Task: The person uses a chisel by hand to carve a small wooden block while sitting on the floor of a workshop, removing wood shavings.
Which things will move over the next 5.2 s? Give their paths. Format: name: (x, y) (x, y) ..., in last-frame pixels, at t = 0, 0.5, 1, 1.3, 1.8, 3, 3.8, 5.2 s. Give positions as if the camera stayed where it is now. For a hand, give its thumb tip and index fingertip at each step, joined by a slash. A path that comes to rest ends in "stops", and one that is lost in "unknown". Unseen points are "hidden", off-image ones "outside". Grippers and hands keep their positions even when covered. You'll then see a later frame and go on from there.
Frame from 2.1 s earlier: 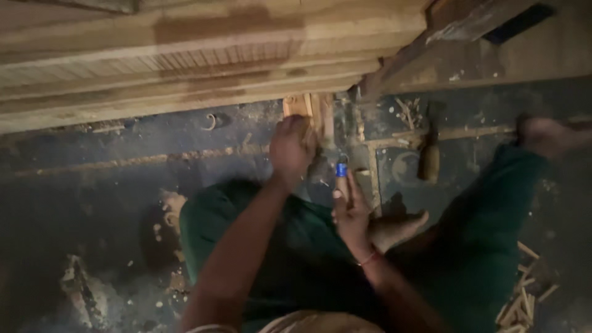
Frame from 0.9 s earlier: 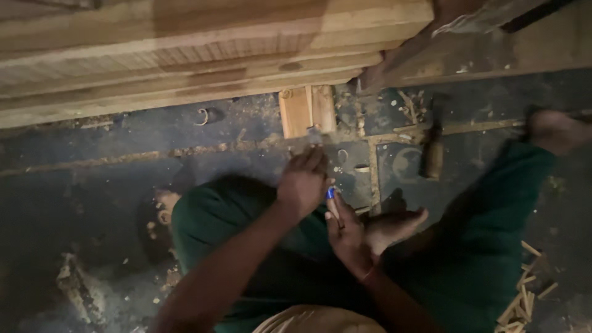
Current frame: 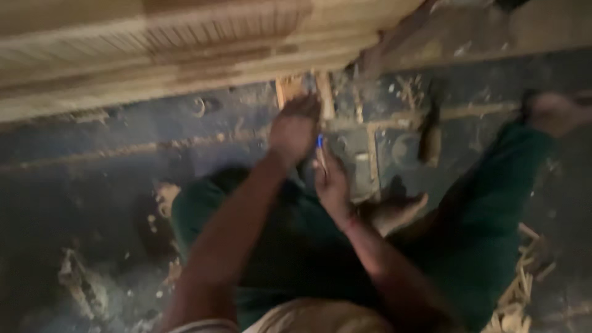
chisel with blue collar and wooden handle: (317, 134) (327, 174) (327, 150) (323, 133) (328, 136) (332, 146) (354, 165) (337, 177)
thin wooden peg: (314, 87) (314, 87) (314, 87) (314, 87) (314, 87) (314, 87) (326, 95) (317, 95)
left hand: (317, 128)/(320, 103) (329, 173)/(325, 149) (330, 147)/(330, 120) (325, 135)/(328, 112) (325, 135)/(328, 115) (334, 147)/(333, 122) (329, 110)/(321, 102) (334, 151)/(334, 130)
right hand: (319, 167)/(324, 143) (329, 206)/(336, 186) (327, 184)/(334, 160) (325, 171)/(332, 149) (329, 173)/(334, 149) (335, 179)/(340, 155) (366, 193)/(354, 185) (340, 203)/(345, 183)

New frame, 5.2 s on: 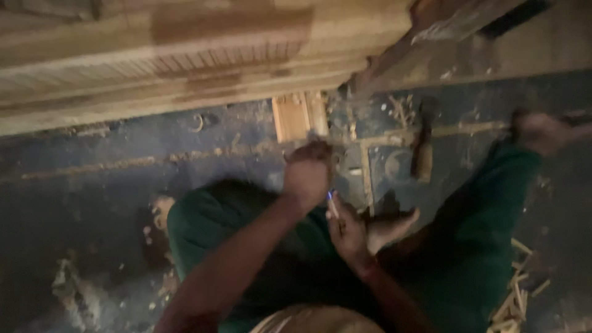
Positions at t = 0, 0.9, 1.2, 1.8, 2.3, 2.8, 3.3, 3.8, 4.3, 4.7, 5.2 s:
chisel with blue collar and wooden handle: (328, 187) (315, 158) (315, 144) (323, 181) (319, 159) (346, 162) (370, 188) (357, 177) (304, 153) (347, 172) (351, 185)
thin wooden peg: (304, 113) (304, 113) (304, 113) (304, 113) (304, 113) (312, 108) (349, 146) (335, 153) (258, 130) (284, 129) (299, 126)
small flat wooden block: (300, 117) (300, 117) (300, 117) (300, 117) (300, 117) (300, 117) (300, 117) (300, 117) (300, 117) (303, 112) (315, 106)
left hand: (325, 162)/(325, 142) (317, 156)/(315, 131) (318, 149)/(318, 125) (328, 183)/(321, 151) (323, 157)/(321, 124) (321, 123)/(308, 109) (347, 148)/(343, 140) (324, 161)/(326, 143) (268, 132)/(261, 131) (301, 140)/(288, 115) (305, 135)/(291, 109)
right hand: (331, 212)/(336, 193) (320, 187)/(322, 165) (321, 185)/(320, 167) (325, 208)/(330, 186) (321, 183)/(324, 158) (343, 191)/(353, 170) (366, 221)/(374, 198) (358, 206)/(370, 183) (310, 185)/(316, 161) (342, 204)/(354, 182) (345, 216)/(360, 195)

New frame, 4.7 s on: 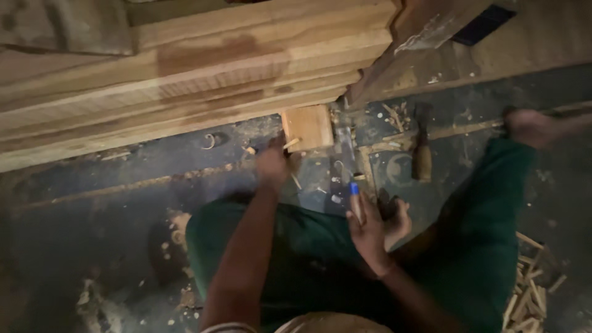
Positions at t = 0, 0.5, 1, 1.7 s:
chisel with blue collar and wooden handle: (352, 181) (358, 193) (365, 187) (360, 189)
thin wooden peg: (290, 144) (304, 141) (295, 128) (324, 162)
small flat wooden block: (307, 128) (318, 121) (319, 118) (341, 127)
left hand: (307, 154)/(293, 131) (310, 149)/(296, 126) (305, 141)/(291, 127) (320, 157)/(328, 148)
right hand: (350, 212)/(360, 190) (354, 224)/(367, 202) (361, 220)/(373, 198) (360, 219)/(370, 197)

